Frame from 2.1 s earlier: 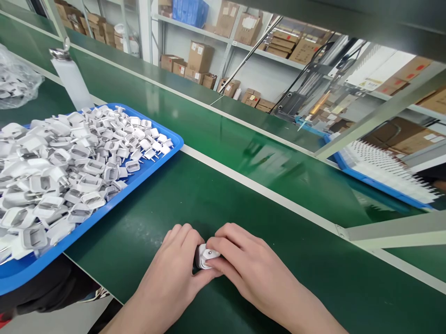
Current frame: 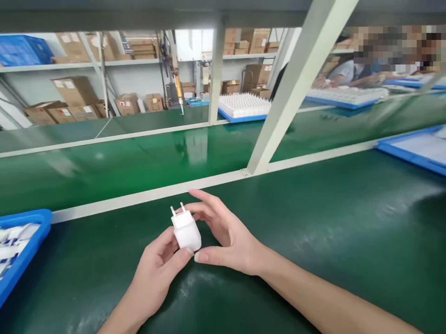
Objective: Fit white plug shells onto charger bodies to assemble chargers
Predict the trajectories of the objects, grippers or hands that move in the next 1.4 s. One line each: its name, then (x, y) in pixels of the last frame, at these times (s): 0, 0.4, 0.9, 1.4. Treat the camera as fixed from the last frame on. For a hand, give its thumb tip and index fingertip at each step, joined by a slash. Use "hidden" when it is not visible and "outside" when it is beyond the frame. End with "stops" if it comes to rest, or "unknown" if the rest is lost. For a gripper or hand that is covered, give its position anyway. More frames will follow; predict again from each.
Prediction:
left hand: (195, 245)/(197, 230) (191, 248)/(191, 240) (188, 250)/(186, 250) (184, 245)/(179, 232)
right hand: (193, 265)/(191, 192) (191, 258)/(185, 209) (191, 259)/(185, 209) (192, 267)/(176, 216)

